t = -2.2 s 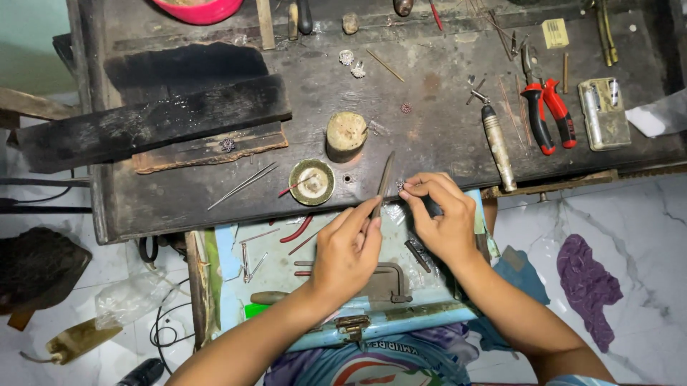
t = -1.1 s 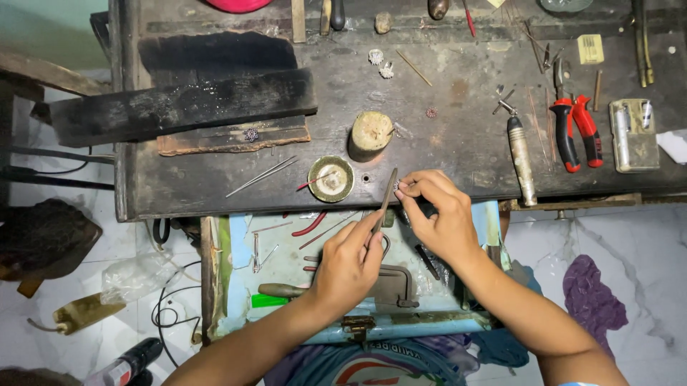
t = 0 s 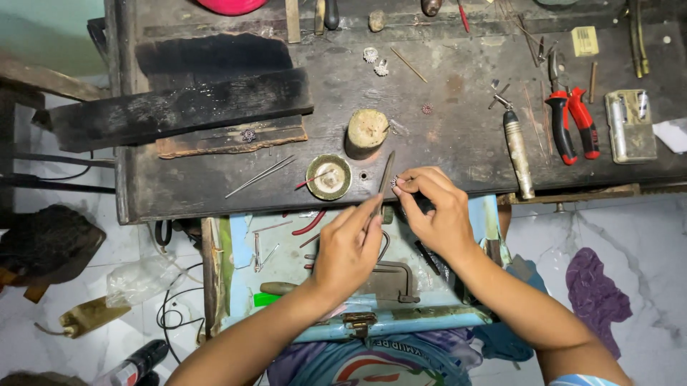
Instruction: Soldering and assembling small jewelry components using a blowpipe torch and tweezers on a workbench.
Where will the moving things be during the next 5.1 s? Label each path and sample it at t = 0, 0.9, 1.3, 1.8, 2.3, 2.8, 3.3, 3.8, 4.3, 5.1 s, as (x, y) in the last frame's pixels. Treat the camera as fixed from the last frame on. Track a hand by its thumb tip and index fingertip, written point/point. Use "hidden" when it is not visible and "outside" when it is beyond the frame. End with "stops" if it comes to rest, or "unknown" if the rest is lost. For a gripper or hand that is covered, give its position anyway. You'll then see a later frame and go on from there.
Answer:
flat metal hand file: (381, 193) (387, 183) (369, 203) (385, 222) (393, 227) stops
small ornate metal jewelry piece: (395, 182) (395, 182) (422, 153) (421, 162) (464, 166) (477, 165) (482, 165) (483, 156) (476, 152) (473, 149)
left hand: (374, 217)/(383, 195) (382, 208)/(389, 187) (362, 236)/(358, 211) (374, 253)/(376, 232) (381, 256)/(385, 236) stops
right hand: (398, 185)/(404, 193) (398, 185)/(405, 190) (424, 167)/(459, 144) (447, 168)/(440, 155) (490, 165)/(482, 155) (504, 165)/(499, 155) (513, 180)/(503, 162) (474, 151)/(506, 151) (474, 150)/(520, 153) (470, 150)/(501, 152)

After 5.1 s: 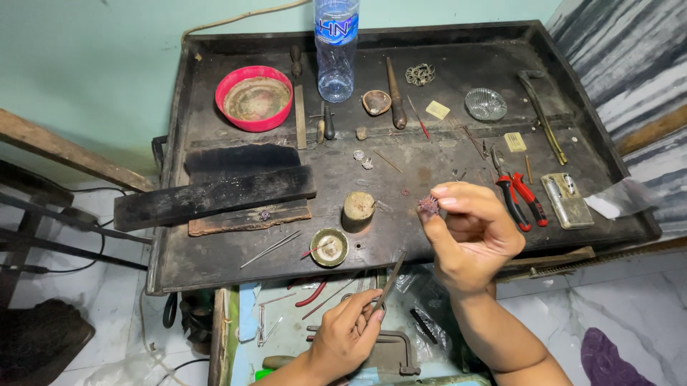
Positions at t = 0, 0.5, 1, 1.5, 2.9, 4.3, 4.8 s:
flat metal hand file: (386, 287) (387, 286) (388, 286) (388, 285) (388, 247) (377, 224) (385, 230)
small ornate metal jewelry piece: (428, 206) (428, 206) (426, 206) (423, 204) (396, 229) (392, 233) (391, 235)
left hand: (379, 314)/(381, 295) (379, 315)/(381, 296) (379, 315)/(381, 296) (378, 314)/(379, 295) (381, 291)/(375, 264) (377, 271)/(371, 244) (381, 275)/(376, 250)
right hand: (427, 207)/(445, 206) (429, 208)/(449, 201) (428, 210)/(457, 192) (426, 209)/(454, 186) (391, 234)/(404, 229) (388, 238)/(404, 236) (386, 242)/(399, 235)

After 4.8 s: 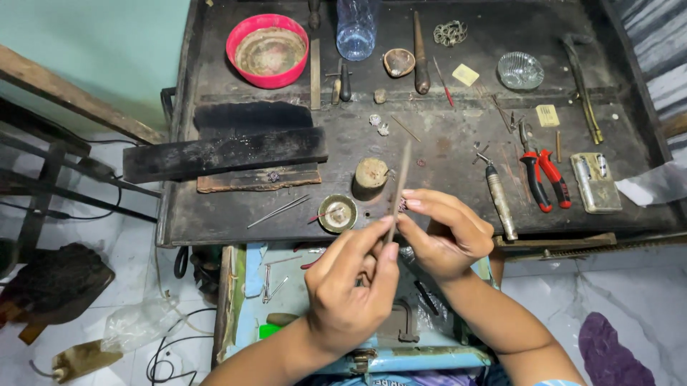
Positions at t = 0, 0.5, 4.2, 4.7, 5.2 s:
flat metal hand file: (397, 198) (382, 172) (339, 315) stops
left hand: (389, 246)/(386, 220) (374, 218)/(374, 191) (161, 104)/(163, 86) unknown

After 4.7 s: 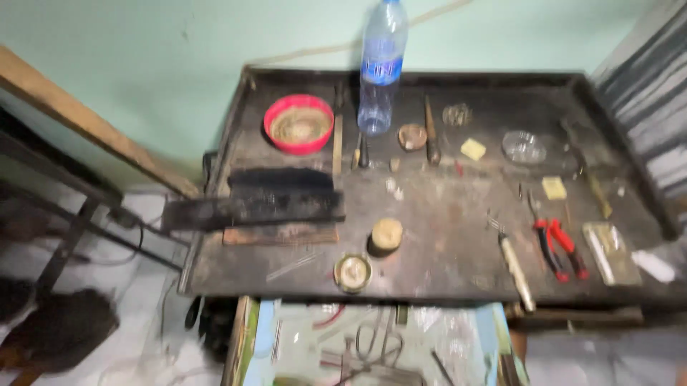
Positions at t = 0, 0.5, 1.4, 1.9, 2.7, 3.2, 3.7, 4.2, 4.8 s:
flat metal hand file: (356, 373) (356, 373) (363, 352) (368, 338) (362, 333) (363, 332) (375, 316) (372, 256) (376, 248)
small ornate metal jewelry piece: hidden hidden (430, 226) (426, 254) (430, 260) (430, 262) (417, 249) (393, 236) (390, 236)

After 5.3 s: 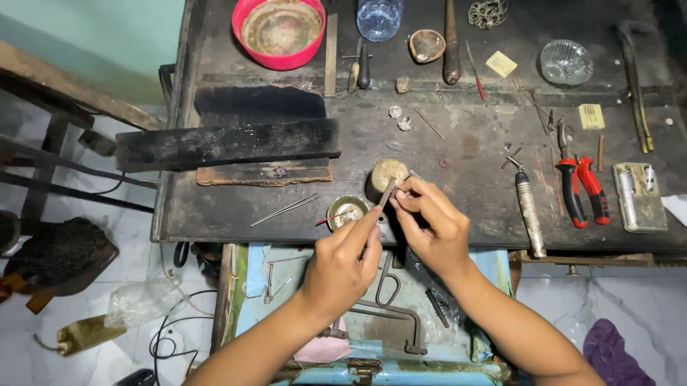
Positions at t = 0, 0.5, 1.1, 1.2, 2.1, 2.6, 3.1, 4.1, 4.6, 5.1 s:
flat metal hand file: (379, 209) (383, 199) (382, 204) (386, 195) (386, 196) (385, 195) (377, 214) (380, 205) (377, 220) (375, 222)
small ornate metal jewelry piece: (394, 192) (395, 192) (395, 193) (394, 193) (395, 193) (394, 193) (395, 193) (393, 194) (394, 194) (398, 243)
left hand: (377, 228)/(385, 209) (379, 218)/(389, 200) (378, 223)/(389, 205) (382, 216)/(391, 198) (381, 215)/(392, 198) (380, 212)/(390, 193) (374, 235)/(383, 215) (378, 223)/(390, 204) (373, 227)/(382, 202) (391, 251)/(387, 235)
right hand: (395, 198)/(398, 206) (395, 197)/(398, 205) (395, 197)/(398, 203) (396, 197)/(399, 203) (396, 199)/(400, 206) (396, 199)/(399, 205) (395, 198)/(399, 205) (395, 200)/(397, 203) (394, 198)/(396, 204) (407, 245)/(411, 240)

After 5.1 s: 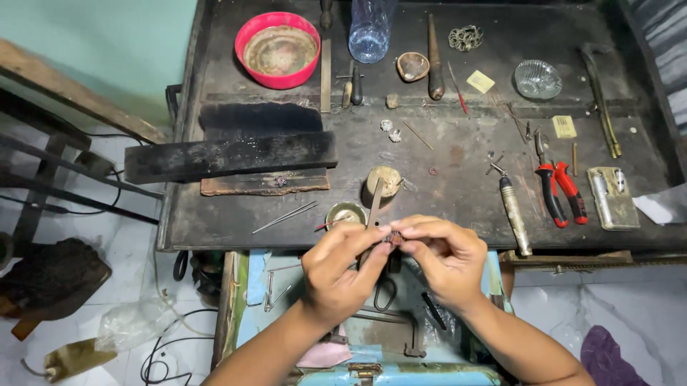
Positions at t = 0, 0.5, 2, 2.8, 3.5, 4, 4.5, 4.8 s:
flat metal hand file: (372, 218) (365, 232) (380, 221) (384, 205) (384, 207) (385, 204) (382, 218) (381, 196)
small ornate metal jewelry piece: (394, 238) (394, 251) (390, 203) stops
left hand: (388, 244)/(383, 229) (381, 258)/(376, 245) (373, 236)/(380, 215) (377, 224)/(384, 203) (376, 223)/(384, 204) (377, 220)/(385, 200) (376, 232)/(384, 210) (374, 214)/(379, 191)
right hand: (402, 241)/(405, 236) (402, 253)/(405, 248) (388, 206)/(391, 207) (388, 208)/(391, 209) (387, 207)/(392, 210) (389, 208)/(393, 211) (388, 208)/(393, 211) (395, 207)/(397, 205)

